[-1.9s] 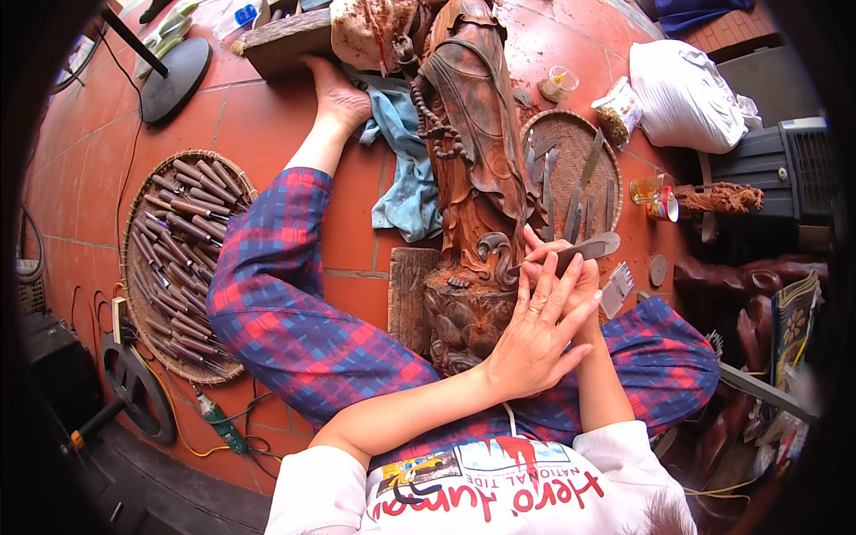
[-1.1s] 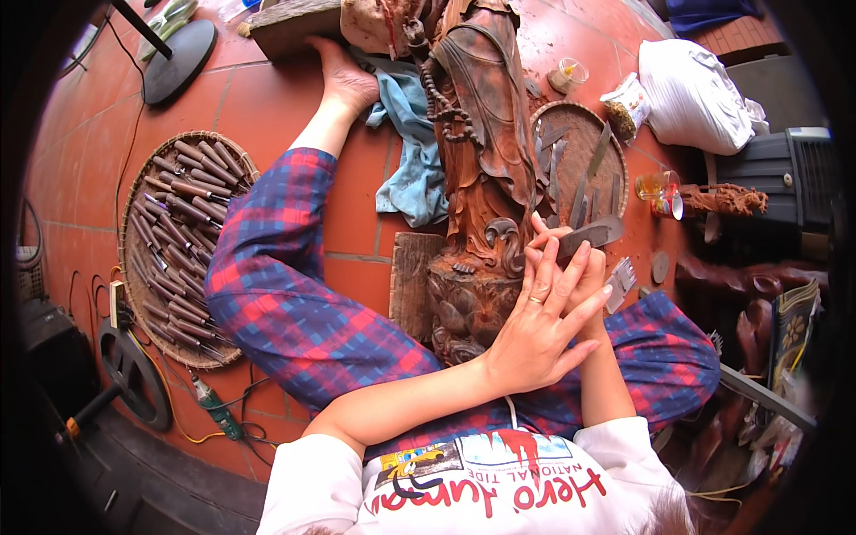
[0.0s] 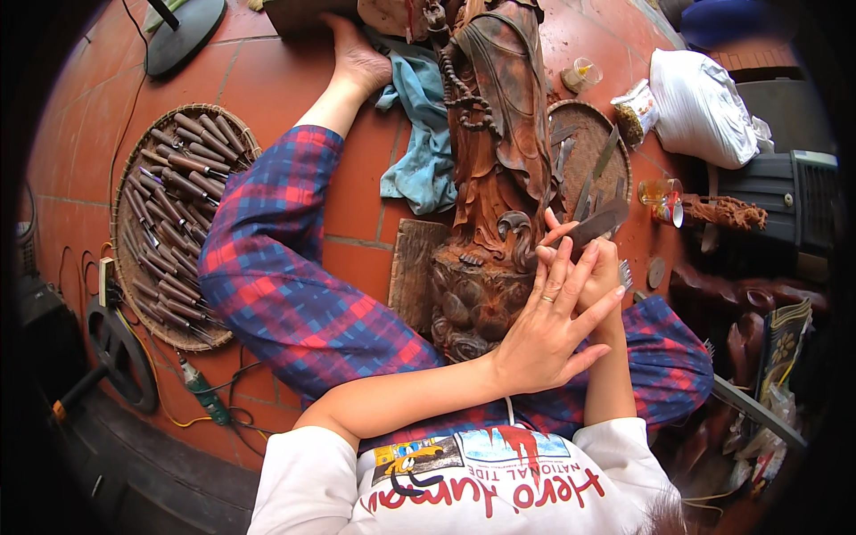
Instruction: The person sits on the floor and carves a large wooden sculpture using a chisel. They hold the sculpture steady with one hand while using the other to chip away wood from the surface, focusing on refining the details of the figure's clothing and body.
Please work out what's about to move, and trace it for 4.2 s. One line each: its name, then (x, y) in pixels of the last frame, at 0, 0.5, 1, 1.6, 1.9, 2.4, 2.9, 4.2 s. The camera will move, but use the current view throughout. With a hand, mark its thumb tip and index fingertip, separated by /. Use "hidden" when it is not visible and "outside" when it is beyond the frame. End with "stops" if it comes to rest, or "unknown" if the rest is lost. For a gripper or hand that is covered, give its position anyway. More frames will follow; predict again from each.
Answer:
flat steel carving blade with rounded end: (588, 227) (594, 227) (591, 220) (591, 219) (586, 216) (594, 214) (591, 209) (599, 241)
left hand: (603, 345)/(621, 292) (604, 341)/(624, 286) (607, 334)/(626, 278) (614, 343)/(631, 280) (613, 346)/(629, 280) (613, 340)/(628, 276) (609, 335)/(624, 272) (605, 343)/(604, 268)
right hand: (542, 248)/(545, 243) (545, 242)/(549, 236) (547, 233)/(549, 234) (549, 232)/(553, 225) (544, 236)/(548, 224) (549, 231)/(552, 219) (545, 229)/(551, 220) (556, 247)/(561, 236)

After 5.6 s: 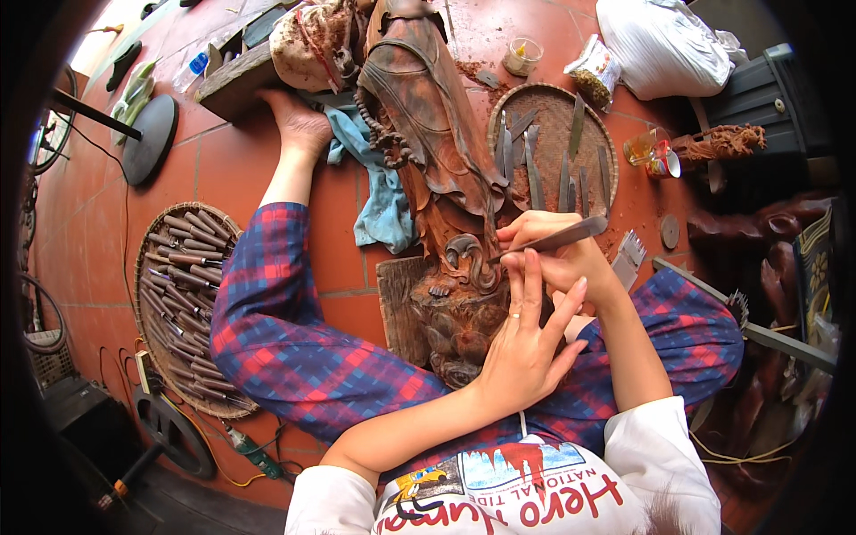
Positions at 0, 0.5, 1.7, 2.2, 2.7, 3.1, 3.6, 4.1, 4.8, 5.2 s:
flat steel carving blade with rounded end: (556, 239) (554, 226) (577, 313) (582, 294) (553, 321) (549, 315) (544, 308) hidden hidden (571, 353)
left hand: (579, 346)/(583, 282) (575, 335)/(584, 272) (478, 319)/(470, 311) (461, 283)/(453, 278) (550, 379)/(549, 338) (606, 314)/(609, 277) (605, 325)/(604, 293) (608, 318)/(602, 289) (590, 345)/(585, 328) (585, 378)/(585, 340)
right hand: (506, 266)/(509, 246) (506, 251)/(510, 240) (532, 307)/(526, 295) (544, 287)/(535, 278) (520, 296)/(524, 287) (510, 280)/(512, 269) (511, 271)/(515, 256) (509, 263)/(514, 245) (512, 286)/(519, 264) (522, 315)/(528, 288)

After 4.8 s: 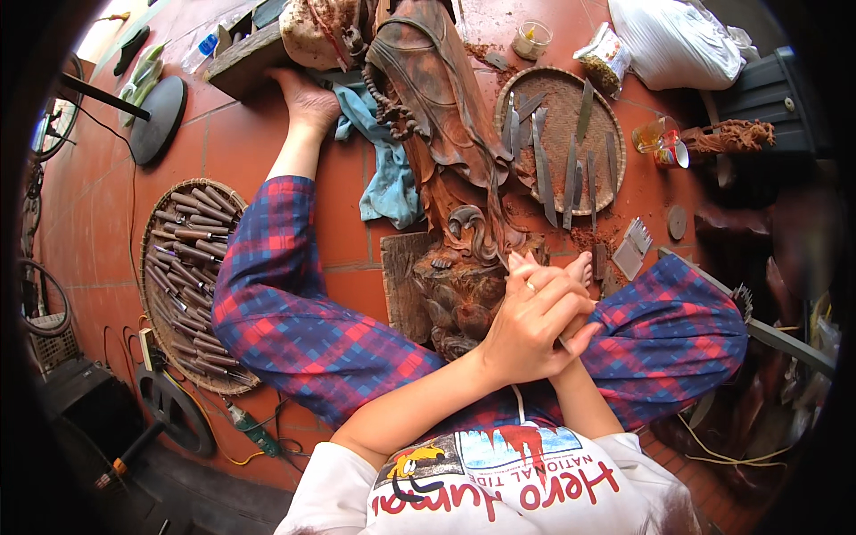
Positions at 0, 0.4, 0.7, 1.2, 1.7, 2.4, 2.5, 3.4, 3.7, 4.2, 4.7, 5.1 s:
flat steel carving blade with rounded end: hidden (572, 332) (518, 357) (457, 323) (452, 318) (458, 303) (450, 315) (458, 319) (518, 367) (585, 299) (562, 286) (564, 283)
left hand: (592, 325)/(587, 306) (586, 359)/(587, 317) (476, 328)/(471, 309) (474, 295)/(452, 283) (466, 282)/(438, 266) (472, 274)/(445, 260) (470, 275)/(444, 261) (469, 282)/(445, 267) (487, 300)/(482, 280) (485, 284)/(457, 234) (506, 272)/(466, 228) (510, 271)/(459, 227)
right hand: (514, 260)/(521, 238) (523, 290)/(530, 263) (473, 330)/(487, 327) (428, 396)/(441, 386) (424, 368)/(434, 360) (420, 347)/(432, 338) (418, 354)/(427, 345) (418, 359)/(443, 357) (463, 406)/(487, 367) (543, 277)/(552, 276) (512, 255)/(512, 253) (513, 256)/(514, 254)

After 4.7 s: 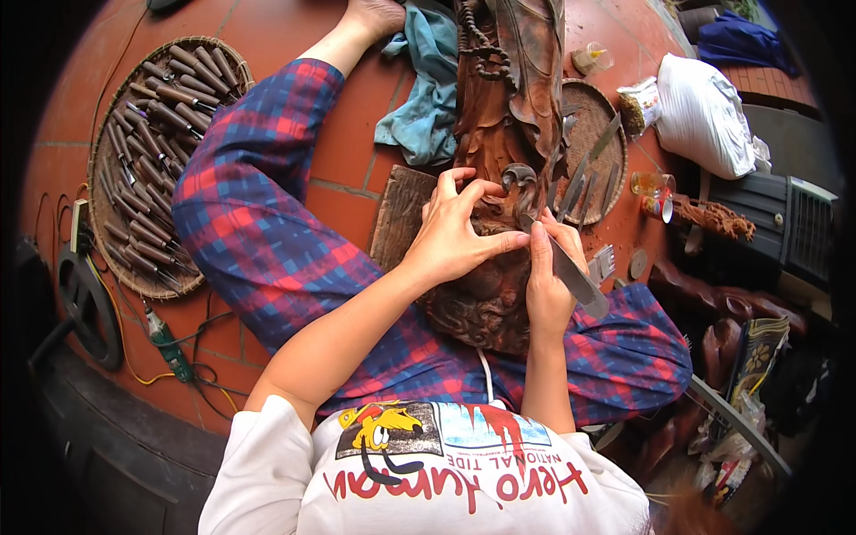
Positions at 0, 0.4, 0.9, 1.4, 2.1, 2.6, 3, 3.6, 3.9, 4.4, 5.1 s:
flat steel carving blade with rounded end: (572, 273) (573, 272) (584, 270) (584, 260) (580, 257) (567, 254) (589, 248) (581, 241) (568, 261) (570, 248) (584, 246)
left hand: (519, 244)/(490, 190) (524, 244)/(483, 185) (518, 257)/(489, 195) (509, 252)/(487, 189) (505, 251)/(485, 191) (498, 250)/(477, 191) (490, 252)/(474, 193) (479, 260)/(459, 195) (483, 265)/(459, 200) (486, 266)/(467, 200) (494, 263)/(476, 203)
right hand: (536, 229)/(534, 227) (535, 231)/(534, 230) (544, 229)/(541, 229) (547, 227)/(542, 229) (537, 227)/(537, 228) (539, 225)/(537, 225) (577, 216)/(575, 217) (580, 210)/(580, 204) (556, 212)/(566, 215) (557, 187)/(548, 199) (561, 191)/(549, 207)

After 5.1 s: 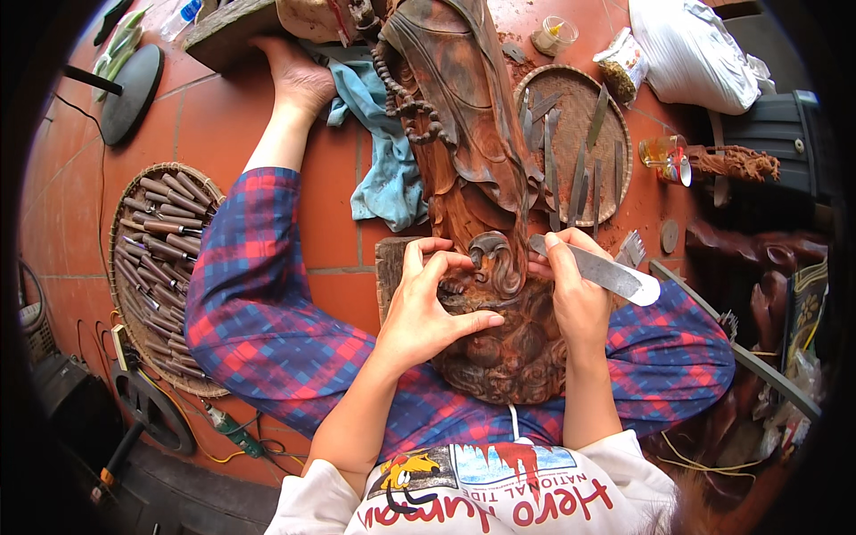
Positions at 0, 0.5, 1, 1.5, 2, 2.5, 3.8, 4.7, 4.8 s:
flat steel carving blade with rounded end: (595, 269) (611, 305) (573, 274) (543, 246) (550, 237) (601, 158) (572, 157) stops
long dark steel blade with square end: (618, 171) (618, 171) (618, 171) (618, 171) (618, 171) (618, 171) (618, 171) (665, 215) (665, 229)
left hand: (495, 323)/(464, 264) (495, 326)/(461, 268) (484, 281)/(466, 228) (520, 291)/(513, 208) (523, 298)/(513, 206) (493, 274)/(447, 196) (473, 269)/(438, 208) (497, 270)/(465, 206) (501, 274)/(469, 207)
right hand: (548, 231)/(539, 252) (581, 276)/(572, 278) (539, 261)/(554, 238) (516, 222)/(539, 232) (519, 215)/(543, 235) (588, 168)/(598, 171) (614, 194)/(617, 197) (656, 154)/(604, 161) (631, 163)/(589, 165)

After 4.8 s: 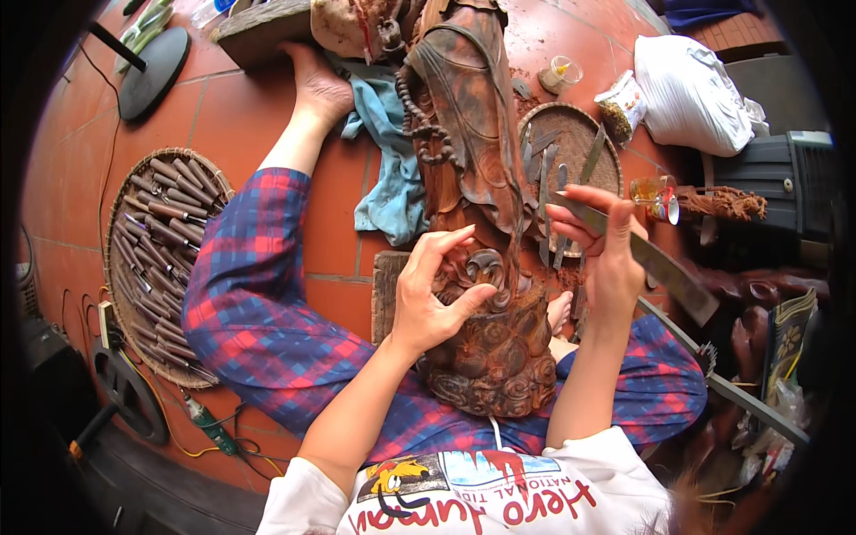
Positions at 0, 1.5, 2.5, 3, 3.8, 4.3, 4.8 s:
long dark steel blade with square end: (645, 254) (609, 263) (615, 258) (617, 255) (599, 284) (620, 243) (622, 291)
left hand: (492, 289)/(467, 226) (528, 311)/(505, 216) (528, 308)/(507, 217) (527, 306)/(507, 214) (511, 295)/(506, 222) (512, 296)/(509, 222) (505, 293)/(497, 220)
right hand: (617, 195)/(579, 196) (513, 209)/(518, 205) (518, 210)/(523, 207) (519, 210)/(523, 208) (519, 219)/(522, 218) (529, 208)/(530, 211) (542, 221)/(549, 225)

